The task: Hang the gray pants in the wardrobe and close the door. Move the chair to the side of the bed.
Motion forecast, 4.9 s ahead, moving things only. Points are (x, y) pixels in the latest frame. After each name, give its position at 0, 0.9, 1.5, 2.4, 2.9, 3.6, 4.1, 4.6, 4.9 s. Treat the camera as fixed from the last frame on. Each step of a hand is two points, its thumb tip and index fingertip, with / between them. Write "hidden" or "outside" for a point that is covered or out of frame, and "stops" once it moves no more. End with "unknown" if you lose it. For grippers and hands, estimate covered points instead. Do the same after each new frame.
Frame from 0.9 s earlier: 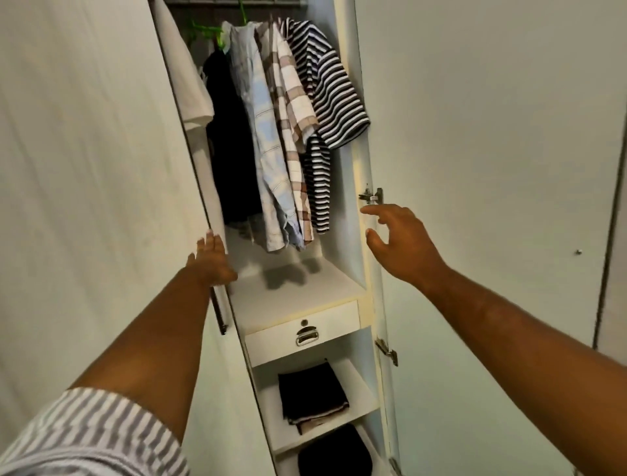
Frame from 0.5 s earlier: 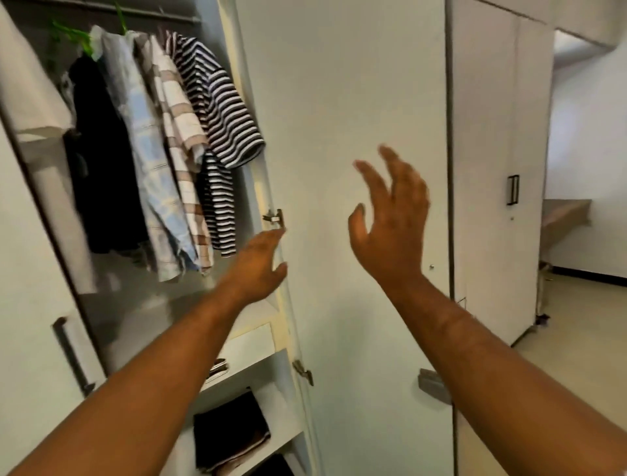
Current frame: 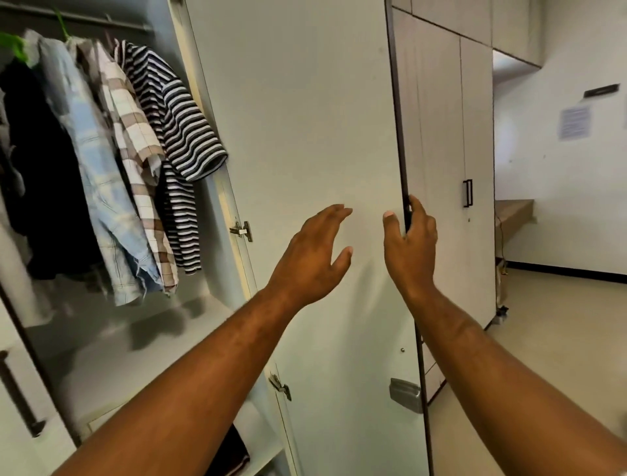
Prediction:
light wood wardrobe door with keyhole: (328, 245) (130, 291) (138, 262) (134, 276) (134, 289) hidden hidden hidden hidden
left hand: (353, 244)/(348, 204) (38, 320)/(29, 272) outside outside outside unknown
right hand: (389, 211)/(410, 196) (37, 300)/(75, 253) (23, 306)/(40, 266) (43, 307)/(40, 268) (4, 342)/(9, 301) unknown

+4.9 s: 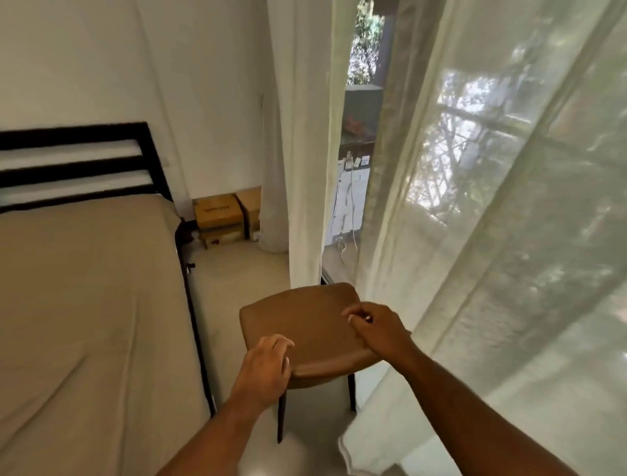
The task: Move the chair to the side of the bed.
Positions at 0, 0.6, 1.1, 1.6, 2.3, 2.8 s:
brown leather chair: (312, 336) (318, 338) (308, 341) (313, 345) (322, 311) (326, 313)
left hand: (287, 358)/(294, 345) (310, 385)/(302, 368) (292, 379)/(295, 377) (370, 370)/(364, 375) (336, 336)/(333, 329) (293, 368)/(282, 383)
right hand: (349, 317)/(344, 320) (363, 350)/(375, 357) (359, 334)/(360, 361) (366, 338)/(385, 313) (379, 265)/(388, 258) (384, 267)/(391, 276)

